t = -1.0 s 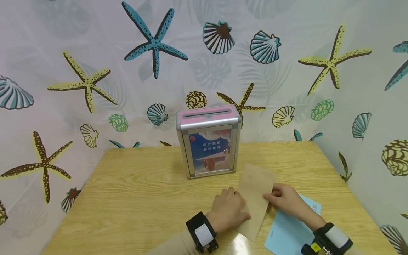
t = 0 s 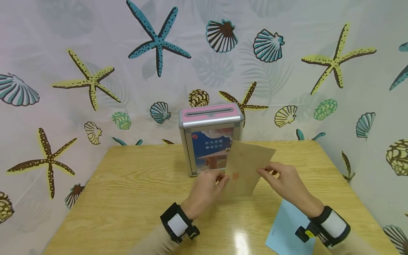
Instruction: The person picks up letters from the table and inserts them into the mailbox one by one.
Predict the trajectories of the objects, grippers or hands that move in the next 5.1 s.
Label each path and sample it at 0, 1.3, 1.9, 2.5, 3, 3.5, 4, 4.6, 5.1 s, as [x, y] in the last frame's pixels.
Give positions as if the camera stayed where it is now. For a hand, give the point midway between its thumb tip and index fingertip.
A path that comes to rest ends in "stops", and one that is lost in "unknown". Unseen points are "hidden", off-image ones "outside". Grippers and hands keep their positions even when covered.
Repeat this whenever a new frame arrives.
brown paper envelope: [245, 170] [214, 86] [207, 79] [209, 84] [212, 93] [212, 104] [210, 108] hidden hidden
left hand: [228, 176] [199, 104] [193, 94] [196, 101] [196, 105] [197, 109] [198, 108] [204, 134] [223, 174]
right hand: [257, 168] [233, 94] [224, 82] [226, 85] [229, 91] [229, 98] [226, 102] [248, 128] [245, 170]

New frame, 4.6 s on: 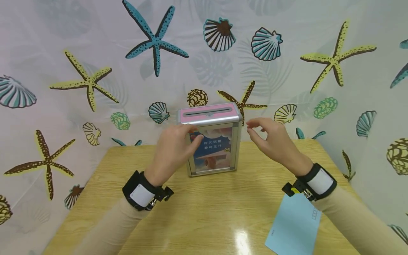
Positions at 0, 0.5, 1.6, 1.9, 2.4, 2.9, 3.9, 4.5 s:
light blue envelope: [295, 225] [295, 225] [295, 225] [295, 225] [290, 222] [272, 218] [235, 196] [227, 172]
left hand: [201, 134] [222, 174] [264, 212] [269, 221] [262, 221] [243, 211] [222, 191] [215, 174]
right hand: [246, 128] [244, 170] [292, 195] [304, 197] [299, 197] [287, 193] [251, 171] [243, 178]

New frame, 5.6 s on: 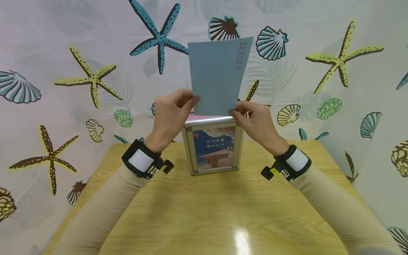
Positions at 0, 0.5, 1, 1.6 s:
light blue envelope: [217, 79] [212, 76] [212, 86] hidden
right hand: [230, 113] [228, 106] [226, 105] unknown

